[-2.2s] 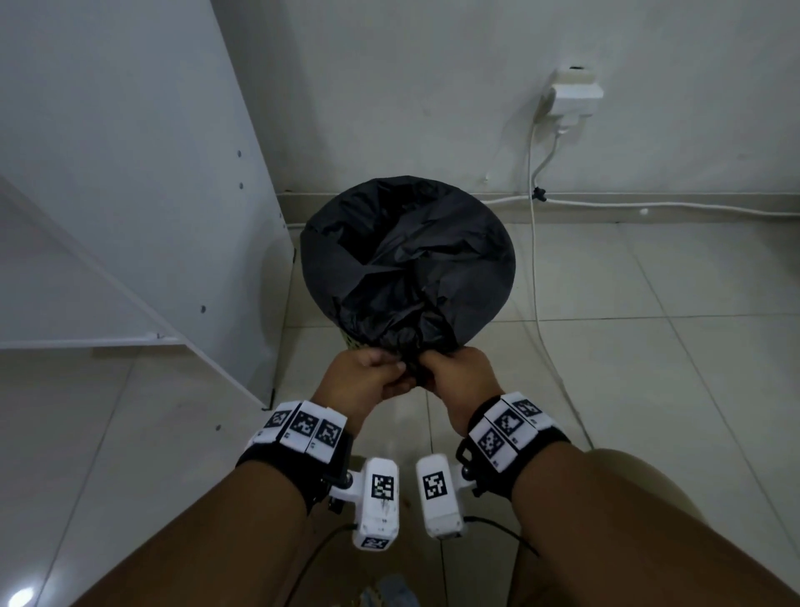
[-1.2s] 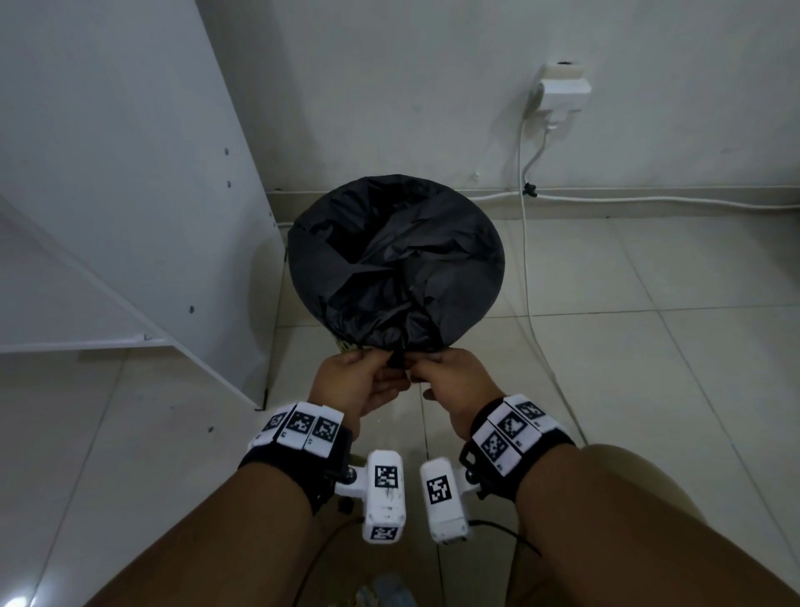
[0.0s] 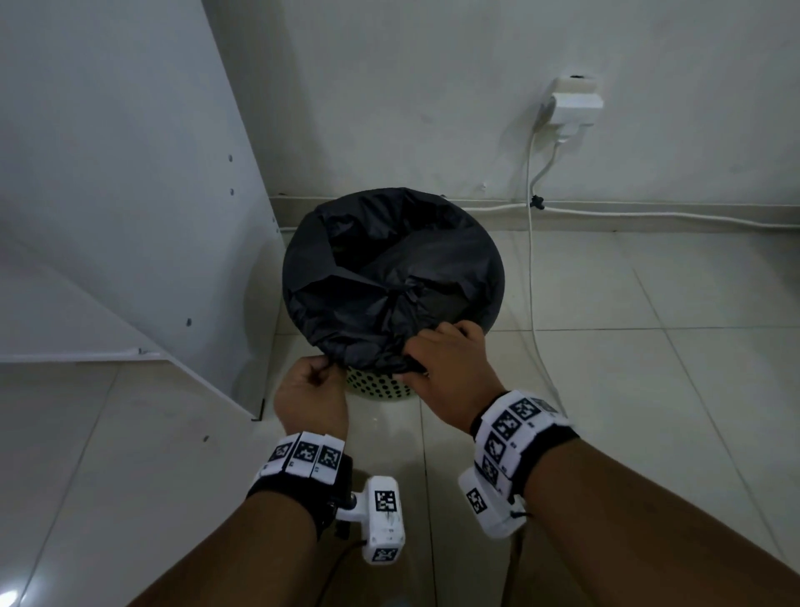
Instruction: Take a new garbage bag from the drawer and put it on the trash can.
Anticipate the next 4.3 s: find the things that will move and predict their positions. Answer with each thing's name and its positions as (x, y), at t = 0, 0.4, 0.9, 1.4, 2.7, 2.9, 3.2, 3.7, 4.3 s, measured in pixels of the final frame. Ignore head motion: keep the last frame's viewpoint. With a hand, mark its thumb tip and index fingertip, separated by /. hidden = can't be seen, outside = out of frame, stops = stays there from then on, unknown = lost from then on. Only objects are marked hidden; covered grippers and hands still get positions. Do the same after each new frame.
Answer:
black garbage bag: (392, 278) (405, 271) (402, 271) (418, 269) (423, 267) stops
green perforated trash can: (391, 308) (402, 301) (399, 301) (414, 300) stops
left hand: (336, 361)/(334, 361) (337, 346)/(345, 348) (360, 323)/(360, 329) (358, 313)/(331, 309) (363, 308)/(365, 318) (358, 305)/(365, 334) (358, 304)/(367, 323) (361, 306)/(346, 310) (357, 304)/(364, 334)
right hand: (396, 373)/(412, 366) (397, 365)/(409, 360) (390, 363)/(401, 354) (412, 359)/(437, 353) (410, 354)/(437, 351) stops

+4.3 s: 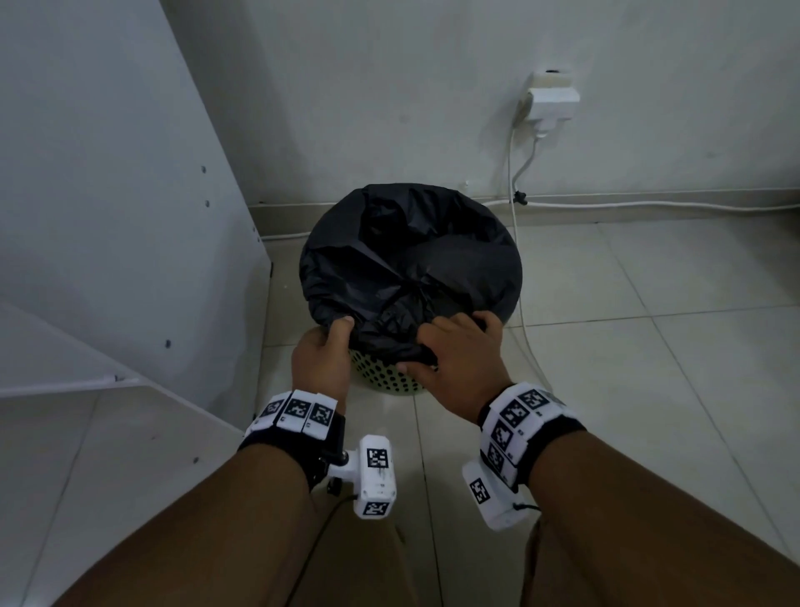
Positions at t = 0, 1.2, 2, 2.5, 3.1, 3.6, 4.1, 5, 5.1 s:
left hand: (343, 314)/(353, 344) (344, 309)/(337, 312) (358, 333)/(360, 336) (364, 324)/(366, 332) (354, 322)/(351, 317) (371, 336)/(370, 337) (378, 330)/(382, 333) (383, 331)/(382, 330) (372, 329)/(373, 325)
right hand: (401, 360)/(427, 355) (462, 326)/(505, 302) (459, 340)/(456, 346) (455, 338)/(452, 338) (470, 333)/(466, 343) (456, 343)/(453, 351) (456, 340)/(452, 339) (454, 344)/(453, 343) (465, 334)/(459, 338)

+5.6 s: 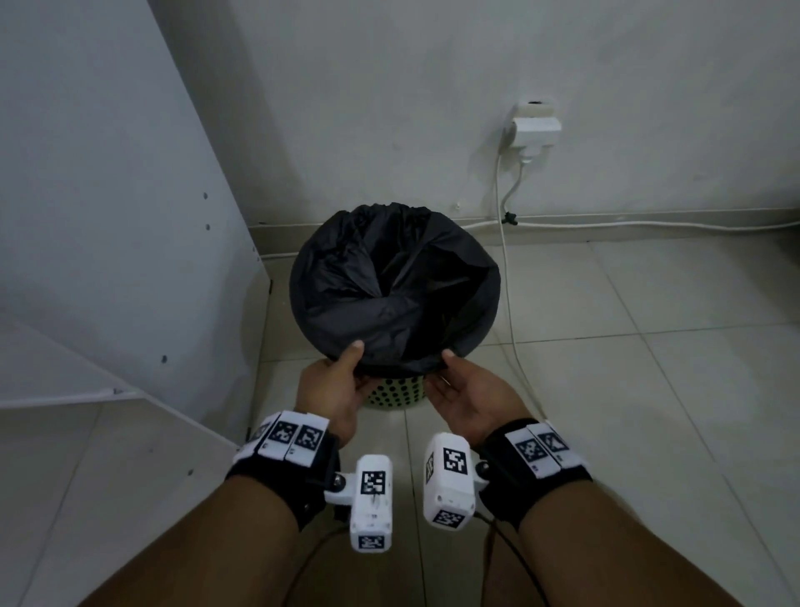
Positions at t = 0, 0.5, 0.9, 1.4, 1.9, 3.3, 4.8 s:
black garbage bag: (395, 289) (403, 300) (402, 301) (394, 304) (393, 306) (403, 333) (396, 422)
green perforated trash can: (395, 318) (401, 329) (400, 331) (391, 334) (391, 335) (402, 342) (386, 427)
left hand: (361, 344)/(363, 345) (340, 336)/(345, 336) (369, 364)/(376, 360) (360, 359)/(362, 358) (346, 361)/(346, 358) (400, 431)/(391, 406) (243, 418)/(260, 380)
right hand: (437, 357)/(433, 356) (451, 355)/(448, 360) (430, 370)/(429, 371) (426, 366)/(424, 368) (462, 346)/(455, 355) (483, 390)/(476, 382) (339, 357)/(370, 356)

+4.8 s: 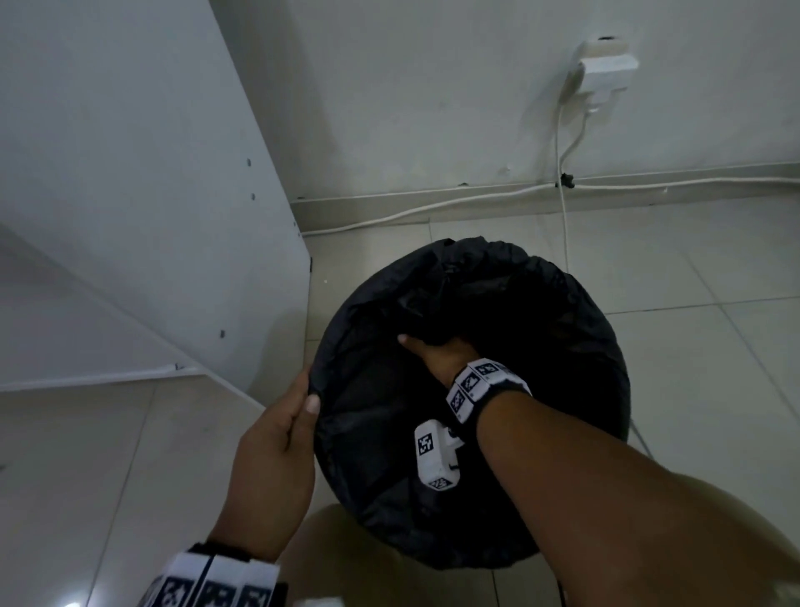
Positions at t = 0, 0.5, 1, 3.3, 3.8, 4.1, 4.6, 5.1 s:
black garbage bag: (469, 398) (472, 402) (472, 403) (459, 410) (438, 401) (428, 393) (468, 387) (463, 380)
green perforated trash can: (469, 403) (471, 406) (471, 405) (455, 412) (457, 400) (453, 391) (468, 391) (463, 384)
right hand: (399, 331)/(427, 331) (383, 354)/(395, 354) (407, 348)/(430, 352) (572, 351)/(584, 356) (574, 341)/(583, 343) (574, 339)/(581, 338) (584, 335)/(584, 324) (501, 338)/(528, 303)

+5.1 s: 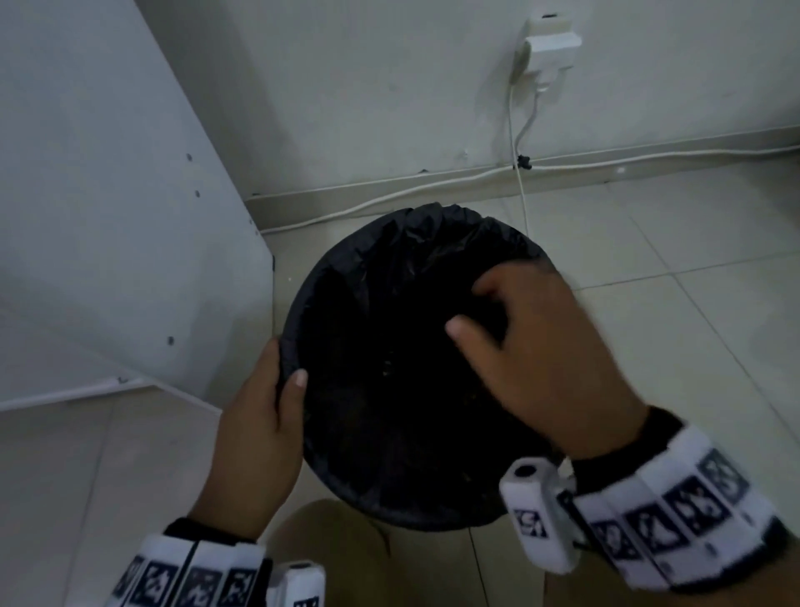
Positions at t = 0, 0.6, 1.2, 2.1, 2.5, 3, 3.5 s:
black garbage bag: (425, 367) (438, 376) (453, 396) (444, 377) (428, 352) (386, 315) (375, 322)
green perforated trash can: (425, 370) (430, 375) (442, 390) (443, 380) (429, 356) (387, 322) (383, 350)
left hand: (302, 371)/(310, 330) (300, 385)/(302, 334) (312, 386)/(314, 338) (310, 377)/(312, 332) (299, 356)/(304, 315) (269, 340)/(279, 326) (291, 397)/(280, 362)
right hand: (457, 320)/(482, 284) (373, 340)/(387, 339) (368, 378)/(397, 367) (412, 332)/(438, 329) (427, 318)/(434, 330) (498, 346)/(511, 325) (491, 329)/(491, 309)

